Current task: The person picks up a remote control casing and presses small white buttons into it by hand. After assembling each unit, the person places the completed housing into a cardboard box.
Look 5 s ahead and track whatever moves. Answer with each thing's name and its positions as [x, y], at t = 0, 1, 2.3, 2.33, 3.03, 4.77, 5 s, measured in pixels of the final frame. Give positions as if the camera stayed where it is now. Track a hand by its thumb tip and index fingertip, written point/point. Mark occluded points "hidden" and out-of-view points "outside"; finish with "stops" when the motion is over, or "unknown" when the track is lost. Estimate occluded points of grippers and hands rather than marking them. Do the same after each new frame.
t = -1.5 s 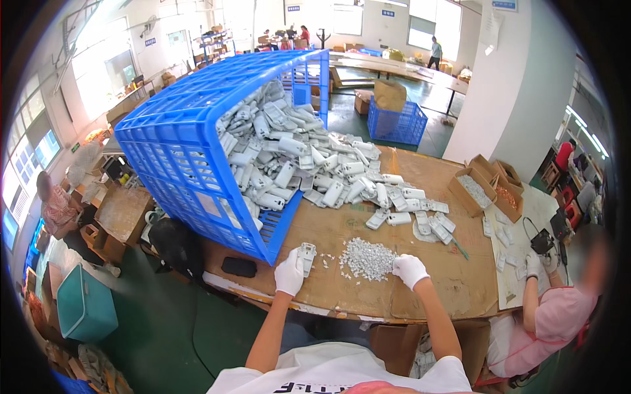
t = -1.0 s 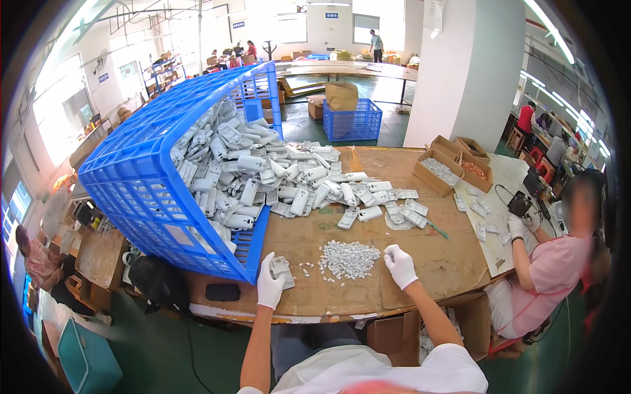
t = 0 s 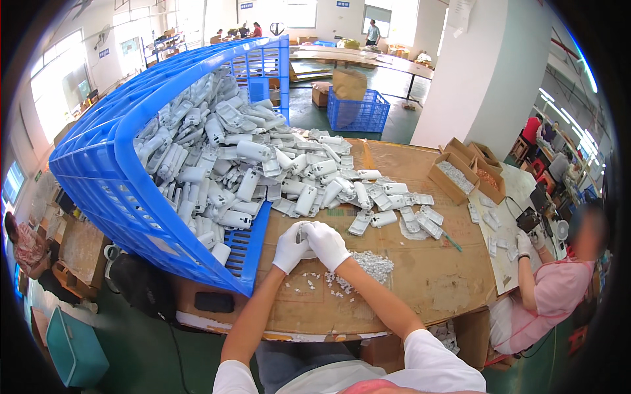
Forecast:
white remote control casing: [305, 241] [308, 245] [292, 234] stops
left hand: [311, 235]/[308, 223] [311, 242]/[308, 233] [291, 234]/[287, 219] [291, 234]/[286, 219] [295, 231]/[293, 225] [296, 232]/[290, 219] [293, 232]/[288, 219]
right hand: [308, 236]/[308, 234] [310, 227]/[309, 224] [294, 224]/[296, 217] [294, 224]/[295, 218] [300, 230]/[302, 228] [303, 223]/[307, 219] [296, 227]/[300, 223]

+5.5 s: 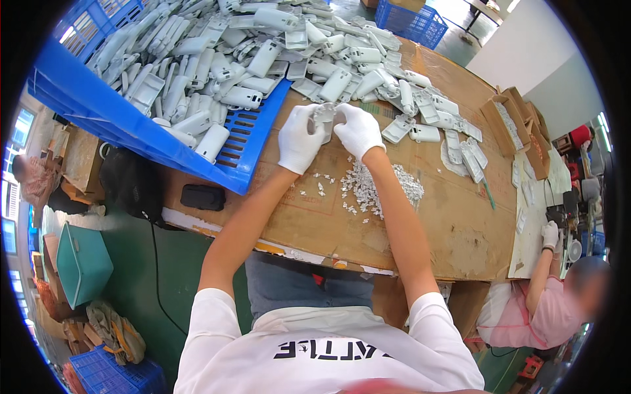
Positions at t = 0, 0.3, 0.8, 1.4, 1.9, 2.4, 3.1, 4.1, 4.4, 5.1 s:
white remote control casing: [323, 121] [328, 125] [321, 122] [336, 123] [326, 122] [324, 120] [383, 180] [519, 217] hidden hidden
white remote control casing: [335, 85] [335, 85] [335, 85] [335, 85] [335, 85] [335, 85] [335, 85] [345, 78] [337, 76] [330, 127]
left hand: [322, 122]/[318, 107] [326, 127]/[322, 108] [323, 122]/[317, 107] [334, 121]/[329, 108] [331, 123]/[324, 108] [327, 126]/[322, 112] [374, 181]/[376, 150] [349, 103]/[348, 78] [341, 99]/[338, 79] [334, 137]/[334, 129]
right hand: [339, 124]/[336, 115] [344, 110]/[339, 99] [327, 115]/[318, 107] [341, 114]/[332, 101] [330, 115]/[322, 105] [329, 118]/[321, 111] [406, 217]/[411, 187] [519, 222]/[516, 227] [507, 200]/[510, 198] [417, 177]/[418, 176]

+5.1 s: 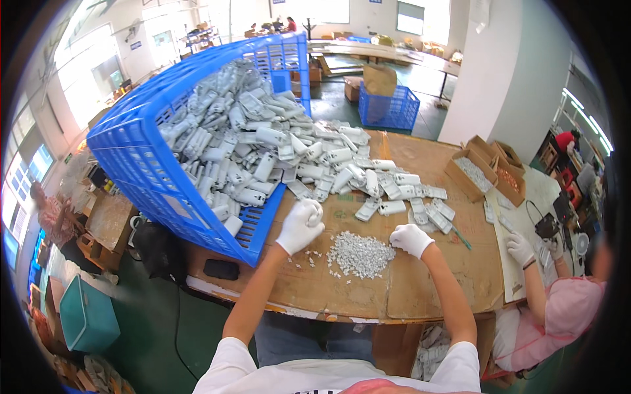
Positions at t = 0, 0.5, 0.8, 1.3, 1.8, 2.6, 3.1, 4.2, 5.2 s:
white remote control casing: [313, 214] [310, 233] [320, 240] [332, 246] [334, 247] [335, 246] [340, 245] [371, 270] [406, 258]
left hand: [318, 222]/[317, 216] [310, 238]/[303, 227] [320, 244]/[308, 216] [337, 247]/[334, 230] [334, 246]/[334, 236] [335, 250]/[332, 236] [338, 250]/[337, 237] [370, 273]/[374, 258] [398, 259]/[404, 250]
right hand: [394, 243]/[395, 242] [396, 238]/[397, 237] [393, 228]/[394, 228] [341, 242]/[340, 238] [339, 246]/[336, 231] [341, 246]/[333, 230] [340, 244]/[334, 231] [371, 268]/[370, 258] [409, 264]/[411, 246]

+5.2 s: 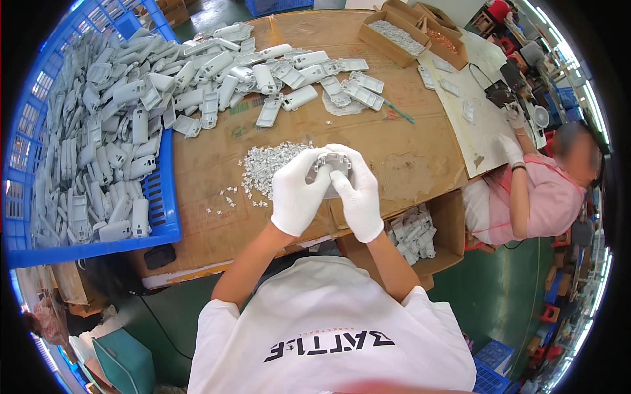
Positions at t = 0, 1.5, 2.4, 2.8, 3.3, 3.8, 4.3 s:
white remote control casing: [332, 170] [359, 155] hidden hidden hidden hidden hidden
white remote control casing: [269, 110] [269, 110] [279, 98] [246, 135] [237, 186] [243, 198] [258, 198]
left hand: [324, 169]/[327, 156] [350, 164]/[346, 148] [287, 98]/[266, 98] [244, 122]/[244, 119] [241, 186]/[229, 166] [246, 195]/[236, 179] [262, 195]/[261, 189]
right hand: [339, 173]/[335, 149] [352, 185]/[359, 179] [327, 155]/[323, 151] [330, 152]/[332, 153] [331, 154]/[332, 153] [249, 185]/[247, 179] [270, 191]/[262, 179]

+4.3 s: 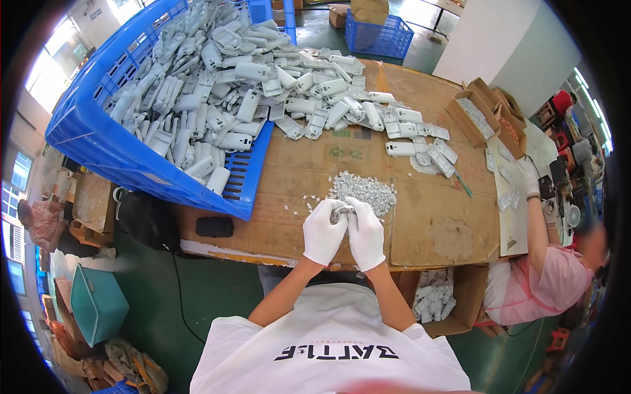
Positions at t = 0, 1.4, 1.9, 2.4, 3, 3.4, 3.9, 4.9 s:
white remote control casing: [341, 214] [353, 224] [336, 210] [306, 206] [285, 175] [293, 177] [291, 202] [304, 216]
left hand: [342, 213]/[343, 208] [349, 223]/[347, 209] [330, 212]/[331, 195] [308, 205]/[303, 191] [286, 179]/[285, 166] [287, 181]/[288, 167] [289, 205]/[287, 189] [303, 217]/[301, 203]
right hand: [350, 213]/[348, 200] [356, 220]/[352, 216] [345, 211]/[349, 197] [312, 210]/[309, 200] [306, 174]/[310, 171] [332, 180]/[335, 179] [326, 183]/[326, 185] [331, 197]/[326, 196]

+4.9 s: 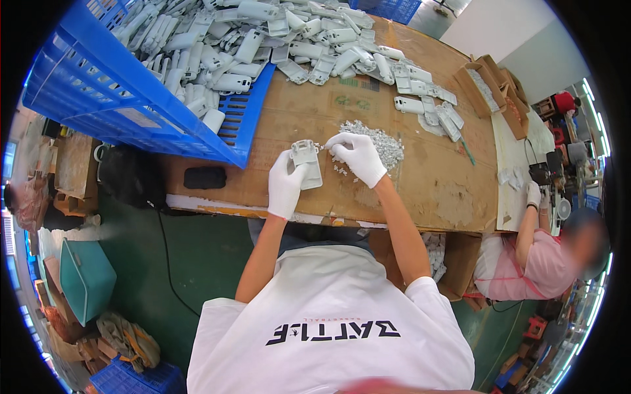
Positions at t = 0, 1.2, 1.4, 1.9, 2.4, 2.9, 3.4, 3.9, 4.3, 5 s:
white remote control casing: [307, 164] [320, 152] [321, 151] [332, 150] [330, 155] [295, 100] [295, 98] [289, 106] [294, 119] [284, 182]
left hand: [304, 166]/[302, 151] [324, 153]/[321, 139] [325, 153]/[321, 136] [327, 152]/[325, 136] [330, 155]/[325, 142] [286, 108]/[287, 101] [283, 101]/[281, 99] [281, 110]/[286, 90] [287, 126]/[289, 106] [274, 184]/[276, 167]
right hand: [336, 146]/[330, 144] [327, 150]/[324, 143] [328, 148]/[326, 137] [333, 147]/[331, 145] [334, 148]/[331, 138] [354, 131]/[353, 124] [333, 140]/[336, 139] [338, 122]/[340, 119] [349, 116]/[348, 114] [337, 126]/[340, 125]

